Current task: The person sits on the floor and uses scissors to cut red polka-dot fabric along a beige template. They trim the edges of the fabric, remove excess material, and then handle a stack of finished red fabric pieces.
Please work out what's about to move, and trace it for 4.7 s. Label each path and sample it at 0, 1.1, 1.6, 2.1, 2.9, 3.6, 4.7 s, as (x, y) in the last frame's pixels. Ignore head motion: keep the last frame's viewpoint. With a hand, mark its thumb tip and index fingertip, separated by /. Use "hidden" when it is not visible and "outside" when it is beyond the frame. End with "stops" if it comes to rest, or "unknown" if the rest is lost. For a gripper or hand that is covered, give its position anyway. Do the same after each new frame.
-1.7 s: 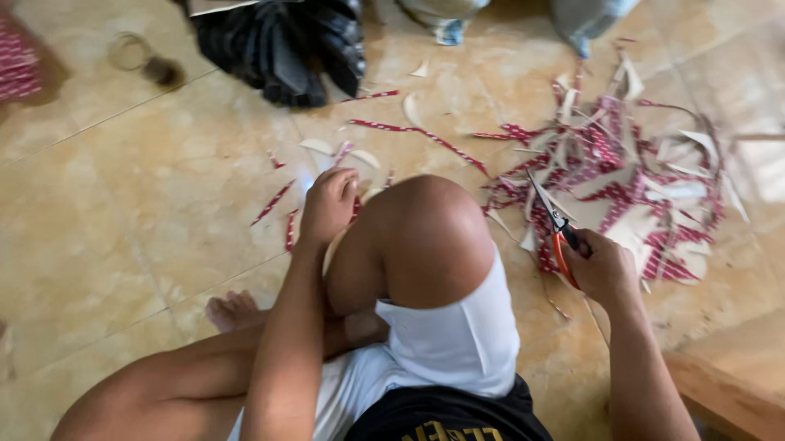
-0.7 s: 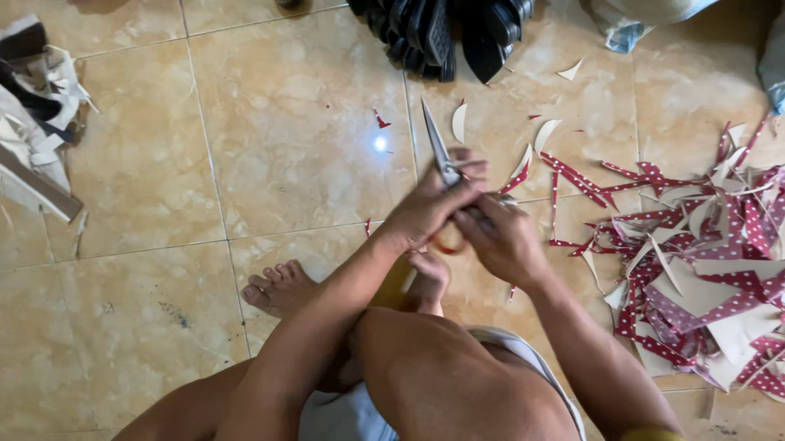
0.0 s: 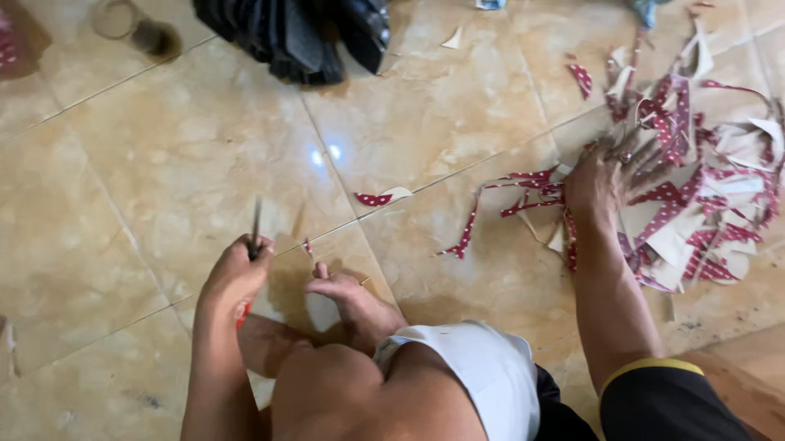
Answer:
orange-handled scissors: (253, 260) (406, 176) (517, 173) (202, 166) (378, 226) (500, 267) (408, 369)
black rectangular leather piece: hidden hidden hidden outside outside outside (255, 361)
left hand: (267, 248)/(264, 249) (425, 182)/(420, 176) (547, 184)/(537, 180) (239, 140)/(251, 151) outside (127, 96)/outside (337, 383)/(274, 348)
right hand: (587, 144)/(613, 120) (468, 260)/(465, 237) (557, 198)/(557, 190) (676, 225)/(686, 221) (443, 229)/(451, 204) (468, 260)/(468, 257) (392, 392)/(380, 353)

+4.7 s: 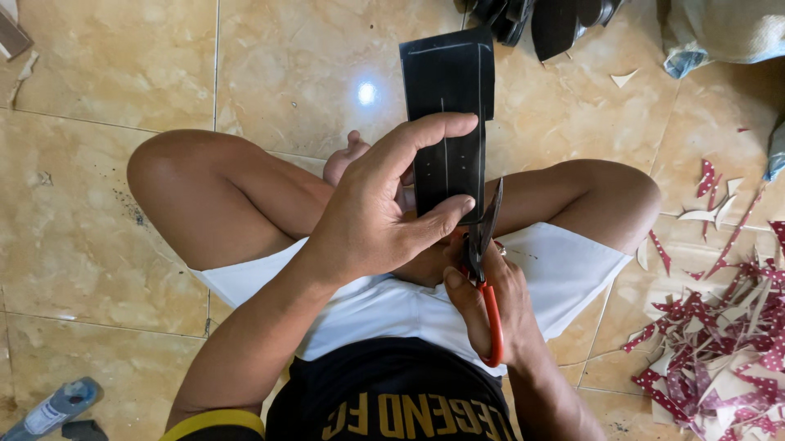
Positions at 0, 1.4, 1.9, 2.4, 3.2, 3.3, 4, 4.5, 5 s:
orange-handled scissors: (480, 266) (489, 293) (509, 293) (511, 296) (494, 237) (485, 241) (464, 249) (469, 251) (474, 245)
black rectangular leather piece: (448, 123) (472, 197) (463, 236) (453, 247) (408, 116) (401, 103) (448, 97) (453, 98) (461, 139)
left hand: (472, 208)/(461, 129) (490, 211)/(490, 147) (465, 256)/(489, 223) (455, 272)/(482, 246) (420, 171)/(395, 111) (415, 158)/(396, 105) (441, 181)/(433, 103) (446, 180)/(436, 100) (453, 175)/(443, 96)
right hand: (454, 275)/(455, 241) (461, 266)/(464, 277) (483, 300)/(480, 287) (496, 313)/(510, 310) (459, 261)/(469, 237) (458, 269)/(472, 246) (429, 254)/(438, 235) (439, 255)/(443, 253) (440, 242)/(443, 234)

